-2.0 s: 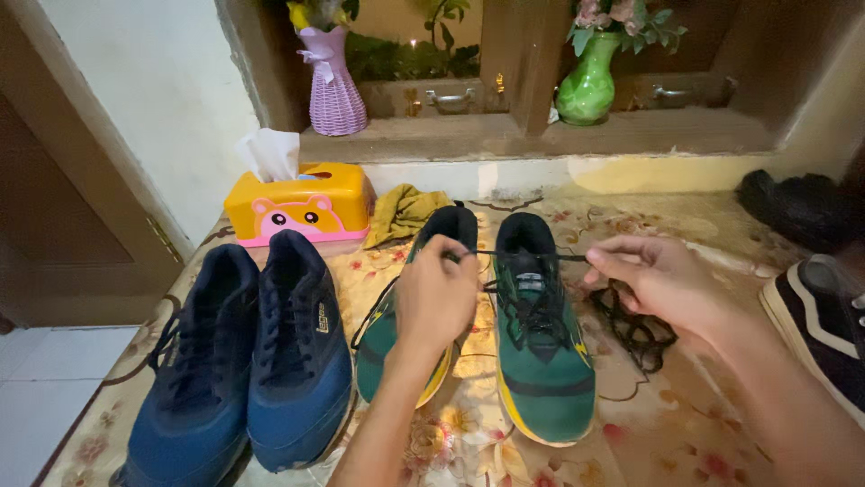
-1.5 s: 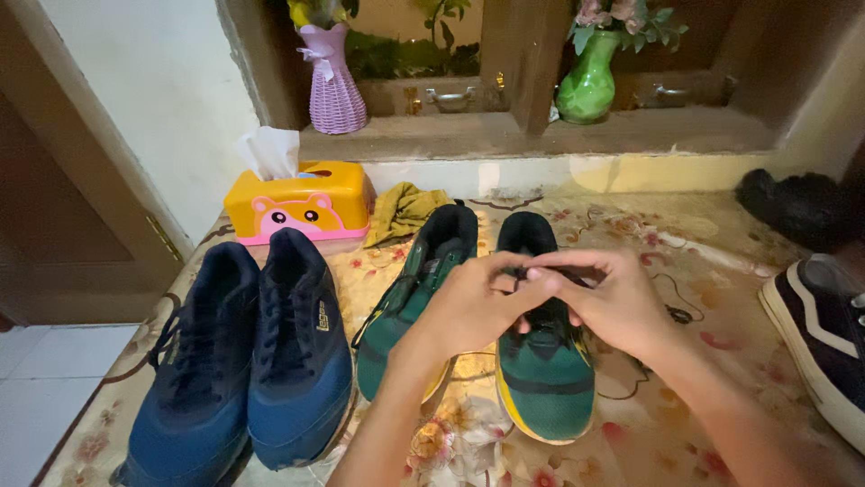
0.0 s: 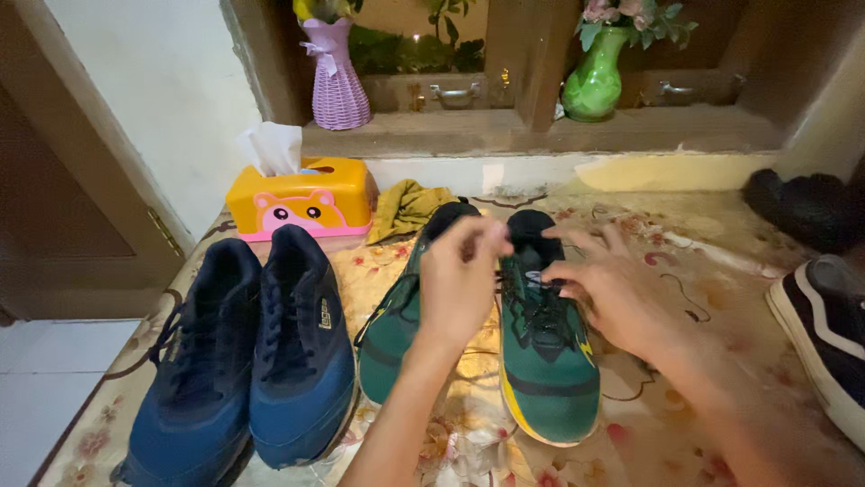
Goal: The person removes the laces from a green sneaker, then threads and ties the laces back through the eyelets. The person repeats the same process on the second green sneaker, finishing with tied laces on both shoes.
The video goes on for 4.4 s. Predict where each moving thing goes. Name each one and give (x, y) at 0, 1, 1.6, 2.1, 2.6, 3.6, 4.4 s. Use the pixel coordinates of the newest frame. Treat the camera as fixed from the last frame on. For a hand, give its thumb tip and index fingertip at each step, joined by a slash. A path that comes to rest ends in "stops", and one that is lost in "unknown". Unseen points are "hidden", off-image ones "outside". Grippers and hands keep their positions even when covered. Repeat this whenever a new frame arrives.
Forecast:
green sneaker with yellow sole: (546, 331) (544, 331) (545, 332) (538, 331) (516, 338) stops
left hand: (494, 225)/(498, 233) (533, 284)/(533, 288) (533, 286)/(529, 290) (537, 269)/(535, 263) (528, 284)/(523, 274) (514, 281)/(519, 278) (525, 285)/(527, 276)
right hand: (569, 297)/(542, 278) (570, 304)/(568, 289) (581, 292)/(577, 280) (569, 278)/(560, 265) (545, 285)/(542, 267) stops

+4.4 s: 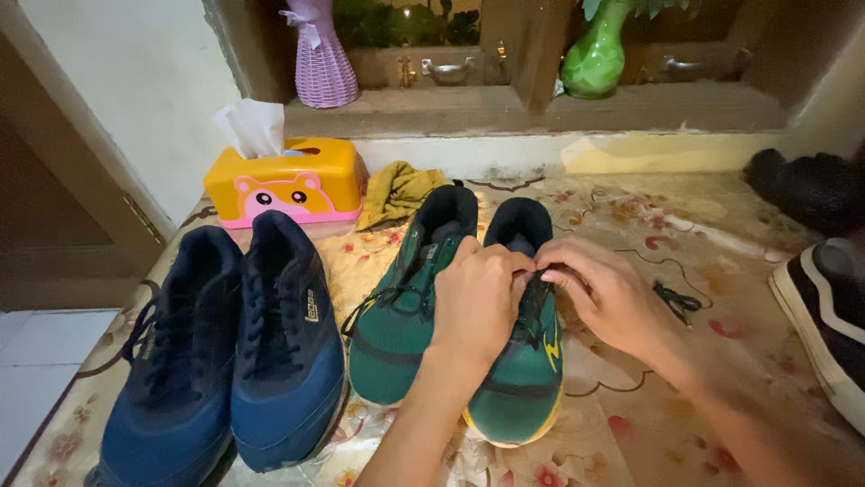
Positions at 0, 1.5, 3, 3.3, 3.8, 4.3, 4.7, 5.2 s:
green sneaker with yellow sole: (520, 331) (526, 329) (533, 330) (530, 330) (530, 329) (538, 332) (543, 323) (551, 330)
left hand: (528, 278)/(530, 268) (532, 268)/(537, 247) (529, 278)/(537, 256) (536, 278)/(543, 259) (535, 276)/(546, 254) (535, 276)/(547, 255) (532, 279)/(526, 263) (511, 275)/(504, 224)
right hand: (551, 276)/(547, 264) (558, 275)/(555, 266) (637, 264)/(633, 240) (594, 265)/(589, 240) (573, 270)/(570, 267) (573, 274)/(567, 265) (604, 250)/(608, 251) (566, 264)/(554, 253)

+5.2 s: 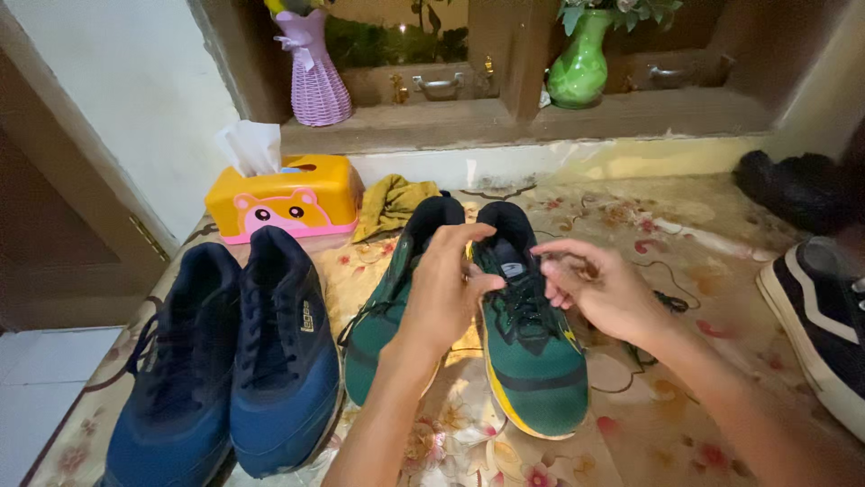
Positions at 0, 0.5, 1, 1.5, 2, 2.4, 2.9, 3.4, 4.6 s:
green sneaker with yellow sole: (527, 327) (527, 327) (526, 330) (529, 330) (531, 332) (528, 331) (517, 330) (516, 334) (577, 326)
black shoelace: (524, 300) (546, 274) (520, 294) (525, 298) (530, 301) (531, 302) (522, 299) (517, 303) (591, 294)
left hand: (496, 281)/(488, 232) (543, 285)/(535, 246) (460, 227)/(501, 273) (492, 270)/(492, 246) (498, 277)/(490, 246) (508, 272)/(485, 251) (502, 267)/(492, 253) (505, 267)/(493, 265) (589, 259)/(580, 252)
right hand: (551, 269)/(539, 260) (585, 245)/(577, 238) (657, 195)/(643, 195) (680, 191)/(676, 198) (551, 264)/(544, 257) (547, 260)/(547, 255) (530, 266)/(527, 254) (518, 273)/(519, 263) (616, 267)/(619, 255)

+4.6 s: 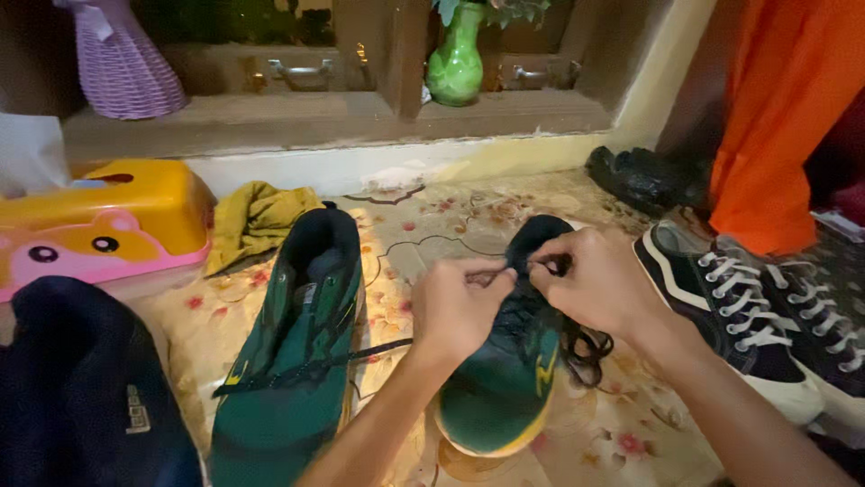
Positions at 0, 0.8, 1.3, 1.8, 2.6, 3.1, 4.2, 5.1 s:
green sneaker with yellow sole: (508, 349) (524, 349) (525, 348) (520, 348) (523, 349) (529, 349) (524, 352) (468, 377)
black shoelace: (515, 308) (535, 310) (529, 304) (516, 307) (521, 309) (514, 294) (517, 309) (458, 338)
green sneaker with yellow sole: (293, 354) (293, 354) (293, 354) (293, 354) (293, 354) (286, 336) (295, 341) (295, 341)
left hand: (511, 272)/(498, 263) (531, 276)/(517, 264) (520, 268)/(516, 264) (492, 247)/(485, 248) (518, 272)/(511, 250) (403, 262)/(414, 240) (503, 277)/(494, 268) (457, 290)/(444, 262)
right hand: (537, 277)/(536, 262) (542, 277)/(540, 268) (536, 269)/(541, 255) (527, 275)/(526, 262) (528, 276)/(526, 260) (534, 291)/(537, 271) (513, 285)/(509, 267) (445, 301)/(443, 280)

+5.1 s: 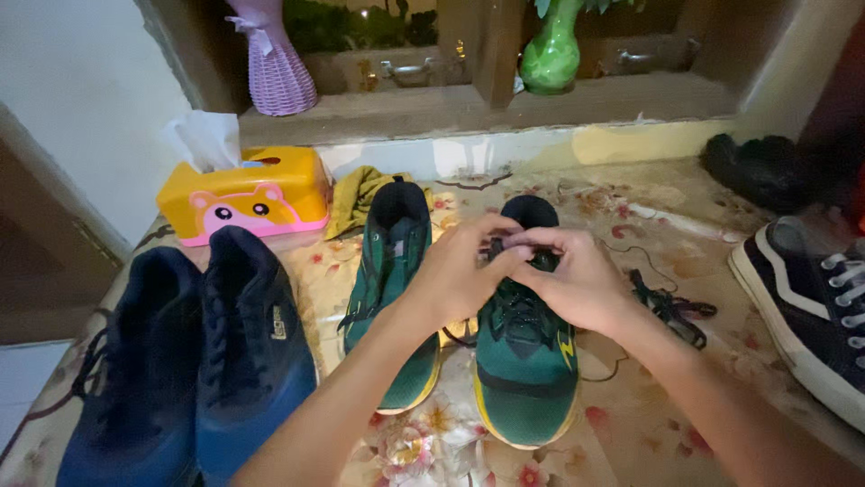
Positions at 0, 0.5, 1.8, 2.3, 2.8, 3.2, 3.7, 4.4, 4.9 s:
left hand: (519, 257)/(511, 234) (493, 279)/(479, 262) (492, 279)/(475, 266) (475, 299)/(479, 274) (515, 286)/(491, 257) (513, 288)/(507, 265) (487, 302)/(507, 271) (485, 317)/(501, 280) (492, 294)/(499, 247)
right hand: (509, 267)/(511, 251) (513, 274)/(504, 253) (518, 276)/(510, 257) (516, 276)/(523, 257) (520, 272)/(520, 253) (535, 265)/(527, 256) (526, 271)/(526, 260) (516, 268)/(521, 257) (513, 268)/(515, 257)

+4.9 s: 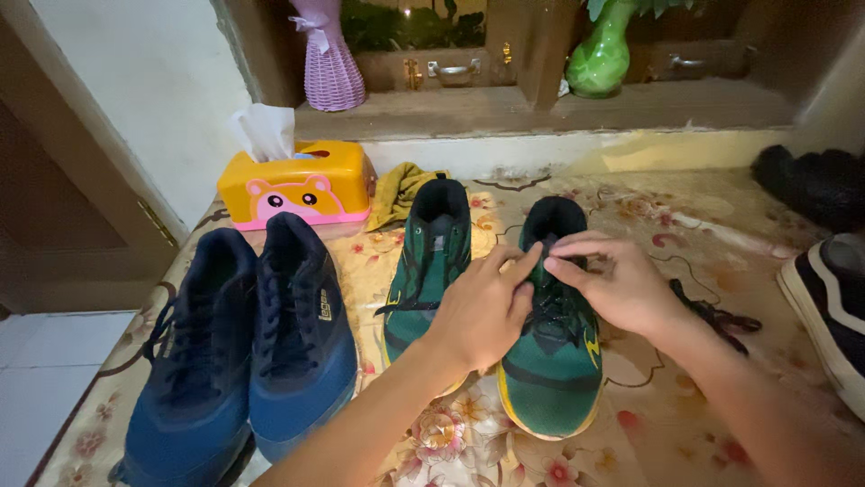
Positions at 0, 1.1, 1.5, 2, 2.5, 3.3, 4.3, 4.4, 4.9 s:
black shoelace: (550, 298) (540, 290) (549, 302) (550, 295) (551, 281) (540, 280) (550, 291) (552, 292) (559, 294)
left hand: (530, 290)/(539, 246) (492, 264)/(483, 217) (524, 306)/(539, 286) (530, 239)/(526, 226) (510, 252)/(516, 194) (485, 215)/(483, 213) (525, 261)/(525, 251) (534, 255)/(534, 247) (550, 261)/(551, 254)
right hand: (550, 268)/(552, 257) (554, 271)/(559, 263) (553, 271)/(551, 266) (540, 245)/(534, 241) (628, 200)/(612, 196) (580, 244)/(566, 240) (574, 259)/(578, 253) (571, 256)/(576, 253) (584, 258)/(578, 265)

